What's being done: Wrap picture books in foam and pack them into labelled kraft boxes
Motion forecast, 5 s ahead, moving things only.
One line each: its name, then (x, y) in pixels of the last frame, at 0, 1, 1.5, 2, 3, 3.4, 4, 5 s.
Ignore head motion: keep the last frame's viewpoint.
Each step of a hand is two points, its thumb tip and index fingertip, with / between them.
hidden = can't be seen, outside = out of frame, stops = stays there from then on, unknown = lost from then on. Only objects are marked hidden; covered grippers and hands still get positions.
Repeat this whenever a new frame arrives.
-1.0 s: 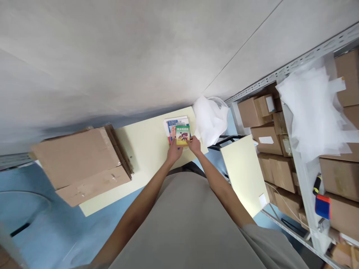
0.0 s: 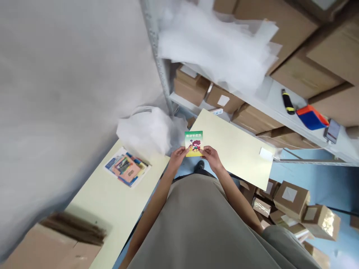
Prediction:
green and yellow picture book: (194, 143) (249, 134) (250, 139) (246, 135) (257, 139) (260, 140) (253, 140) (252, 139)
left hand: (190, 149)/(189, 150) (256, 142)/(252, 140) (252, 136)/(244, 137) (253, 137)/(246, 136) (258, 133)/(251, 133) (256, 134)/(250, 133) (256, 139)/(249, 137) (255, 139)/(248, 136)
right hand: (199, 149)/(203, 151) (256, 139)/(253, 135) (268, 142)/(258, 139) (264, 141)/(260, 136) (277, 142)/(265, 143) (279, 142)/(266, 143) (274, 143)/(264, 142) (274, 140)/(264, 138)

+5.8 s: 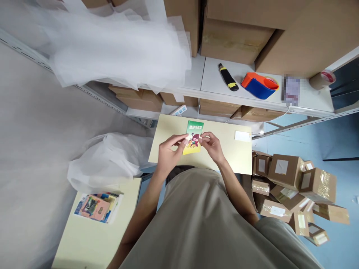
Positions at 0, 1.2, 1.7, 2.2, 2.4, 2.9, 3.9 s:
green and yellow picture book: (193, 137) (162, 147) (172, 139) (168, 130) stops
left hand: (188, 140)/(190, 136) (168, 146)/(167, 146) unknown
right hand: (198, 139)/(200, 138) (163, 151)/(165, 152) (170, 135)/(173, 138) (166, 130)/(166, 130) (153, 115)/(155, 117) (147, 67)/(154, 65) (142, 75)/(143, 73)

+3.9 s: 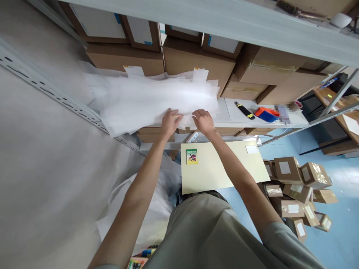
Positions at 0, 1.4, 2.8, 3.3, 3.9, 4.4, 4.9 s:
green and yellow picture book: (192, 156) (192, 156) (192, 156) (191, 156) (193, 152) (236, 162) (240, 162)
white foam sheet: (160, 102) (225, 154) (224, 164) stops
left hand: (184, 117)/(183, 117) (217, 168)/(220, 158) (204, 166)/(201, 161) (190, 160)/(187, 158) (192, 154)/(190, 157) (234, 163)/(232, 166) (236, 165)/(236, 166)
right hand: (195, 117)/(191, 115) (246, 164)/(241, 155) (223, 165)/(221, 165) (199, 163)/(199, 166) (200, 158)/(200, 163) (241, 162)/(239, 165) (246, 161)/(244, 163)

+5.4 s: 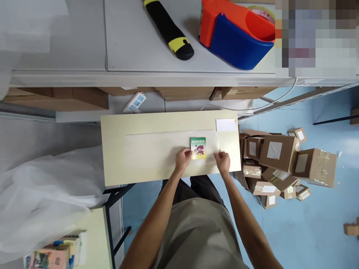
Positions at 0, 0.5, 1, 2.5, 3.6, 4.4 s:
green and yellow picture book: (198, 148) (195, 148) (197, 146) hidden (187, 147) hidden
white foam sheet: (173, 149) (168, 150) (165, 149) (165, 146) (172, 148) (163, 148)
left hand: (192, 152)/(193, 152) (191, 152)/(192, 153) (192, 149)/(191, 151) (190, 158)/(190, 155) (180, 160)/(181, 151) (169, 160)/(171, 155)
right hand: (215, 153)/(218, 155) (200, 157)/(198, 151) (195, 158)/(192, 153) (188, 140)/(189, 138) (191, 153)/(193, 150) (173, 159)/(174, 155)

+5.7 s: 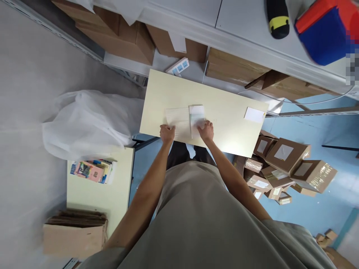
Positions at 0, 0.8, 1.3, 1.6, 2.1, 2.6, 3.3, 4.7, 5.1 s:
white foam sheet: (188, 122) (180, 116) (178, 119) (177, 118) (173, 116) (166, 109) (162, 91) (165, 95) (165, 95)
left hand: (174, 127)/(169, 125) (172, 120)/(170, 123) (170, 121)/(169, 123) (167, 118)/(167, 118) (164, 115)/(164, 113) (163, 111)/(166, 107) (145, 89)/(150, 92) (89, 249)/(103, 230) outside/(84, 258)
right hand: (198, 127)/(203, 122) (181, 124)/(185, 122) (180, 125)/(184, 121) (181, 123)/(184, 121) (176, 118)/(178, 119) (163, 110)/(168, 112) (156, 101)/(156, 98) (91, 242)/(98, 231) outside

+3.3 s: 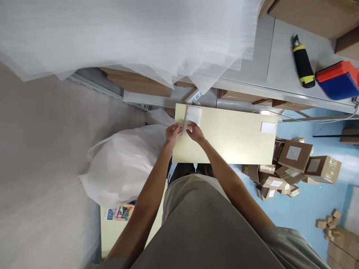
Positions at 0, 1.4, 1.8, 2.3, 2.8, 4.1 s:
left hand: (181, 123)/(182, 124) outside/(193, 267) outside outside outside outside
right hand: (187, 130)/(186, 127) outside outside outside outside outside

